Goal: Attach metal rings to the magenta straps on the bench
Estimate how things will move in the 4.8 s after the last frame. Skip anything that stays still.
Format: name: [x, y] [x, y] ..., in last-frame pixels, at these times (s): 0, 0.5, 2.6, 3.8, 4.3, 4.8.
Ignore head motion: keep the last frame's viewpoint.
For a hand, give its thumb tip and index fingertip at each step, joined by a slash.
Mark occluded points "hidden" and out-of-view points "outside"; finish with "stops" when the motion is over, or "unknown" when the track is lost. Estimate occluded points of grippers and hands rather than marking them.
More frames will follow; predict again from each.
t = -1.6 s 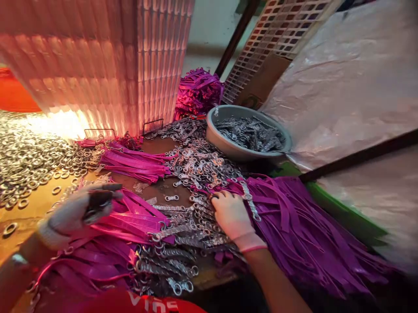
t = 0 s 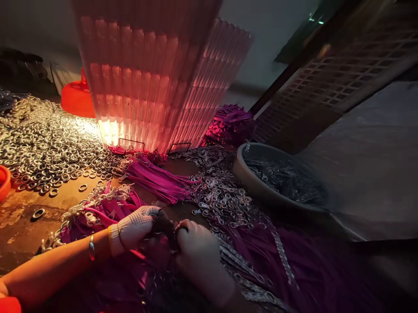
silver patterned strap with rings: [171, 235] [193, 230] hidden hidden hidden hidden
silver patterned strap with rings: hidden hidden hidden [153, 229] [162, 226] [161, 227]
left hand: [170, 229]/[166, 232] [183, 197]/[187, 194] [147, 202]/[150, 200] [154, 216]/[153, 221] [155, 222]/[151, 233] [158, 225]/[153, 231]
right hand: [178, 242]/[175, 239] [205, 245]/[194, 239] [220, 241]/[214, 235] [165, 244]/[149, 225] [168, 225]/[158, 212] [169, 236]/[159, 229]

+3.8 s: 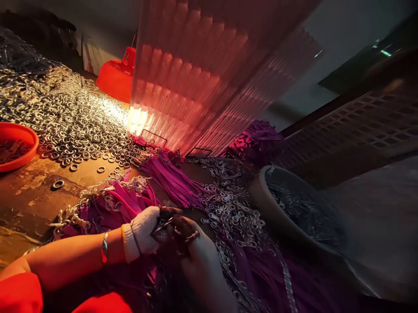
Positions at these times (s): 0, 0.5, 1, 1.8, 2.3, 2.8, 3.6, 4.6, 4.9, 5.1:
silver patterned strap with rings: [172, 226] [184, 225] [181, 226] [208, 235] [193, 223] [187, 216] [178, 227] [202, 263] hidden hidden
magenta strap: hidden hidden hidden [183, 191] [177, 194] [176, 209] [167, 228] [166, 218] hidden hidden
left hand: [174, 213]/[174, 218] [179, 220]/[171, 229] [181, 223]/[173, 228] [181, 203]/[179, 202] [177, 199]/[177, 199] [197, 215]/[187, 215] [174, 228]/[169, 235] [146, 180]/[147, 177] [194, 218]/[183, 222] [202, 221]/[192, 225]
right hand: [183, 244]/[169, 221] [190, 227]/[180, 210] [186, 236]/[176, 226] [210, 236]/[200, 231] [200, 237]/[189, 225] [199, 237]/[189, 231] [188, 239]/[179, 233] [218, 256]/[218, 253] [292, 268]/[291, 269] [281, 261]/[278, 257]

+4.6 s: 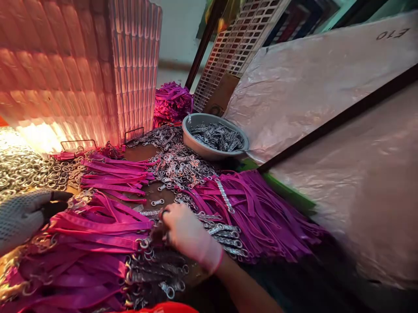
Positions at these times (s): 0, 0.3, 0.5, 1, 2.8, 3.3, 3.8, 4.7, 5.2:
silver patterned strap with rings: hidden hidden [217, 184] [119, 228] [161, 201] [131, 214] [118, 232] [131, 239] hidden
magenta strap: hidden hidden hidden hidden [139, 192] [120, 214] [116, 242] [109, 227] [122, 241]
left hand: [64, 205]/[70, 200] [121, 208]/[120, 216] [130, 205]/[129, 213] [118, 209]/[124, 217] [145, 208]/[143, 205] [111, 220]/[117, 219] [107, 245]/[98, 246] [94, 229]/[97, 233] [54, 306]/[67, 298]
right hand: [168, 218]/[169, 216] [220, 187]/[221, 187] [211, 188]/[210, 186] [123, 233]/[110, 226] [158, 201]/[160, 209] [142, 222]/[138, 219] [129, 235]/[125, 232] [132, 240]/[135, 239] [188, 219]/[190, 224]

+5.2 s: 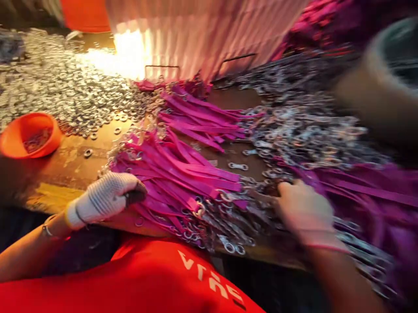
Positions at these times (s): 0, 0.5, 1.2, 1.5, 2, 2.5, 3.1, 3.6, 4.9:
silver patterned strap with rings: hidden hidden [203, 211] [226, 198] [268, 157] [217, 157] [200, 168] [228, 180] hidden
magenta strap: hidden hidden hidden hidden [221, 126] [201, 155] [188, 170] [184, 154] hidden
left hand: [136, 195]/[143, 195] [125, 237]/[129, 234] [215, 222]/[201, 219] [238, 172]/[219, 184] [217, 146]/[217, 145] [212, 153]/[203, 165] [188, 174]/[198, 179] [157, 133]/[158, 136] [227, 137]/[219, 151]

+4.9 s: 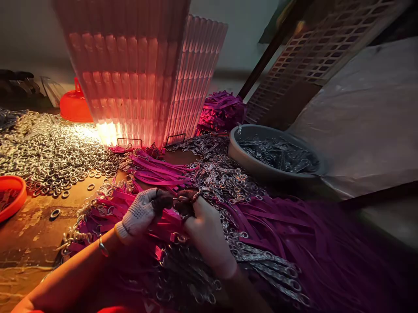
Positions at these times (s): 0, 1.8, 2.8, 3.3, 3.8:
silver patterned strap with rings: [180, 203] [195, 199] [174, 220] [210, 236] hidden
magenta strap: hidden [173, 195] [162, 223] [148, 221] [144, 224]
left hand: [172, 196]/[171, 204] [188, 187]/[185, 196] [165, 221]/[164, 227] [109, 232]/[118, 225] [114, 251]/[116, 252]

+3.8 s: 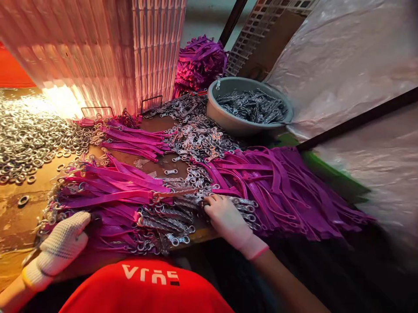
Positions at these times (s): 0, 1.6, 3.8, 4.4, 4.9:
silver patterned strap with rings: [208, 202] [179, 158] hidden hidden hidden
magenta strap: hidden [147, 142] [136, 177] hidden hidden
silver patterned strap with rings: hidden hidden [221, 188] [155, 177] [134, 169]
left hand: [91, 227]/[95, 226] [150, 128]/[161, 133] [109, 170]/[118, 161] [148, 182]/[152, 158] [128, 176]/[133, 177]
right hand: [215, 211]/[209, 213] [185, 164]/[173, 158] [227, 191]/[221, 190] [159, 182]/[147, 168] [137, 168]/[133, 159]

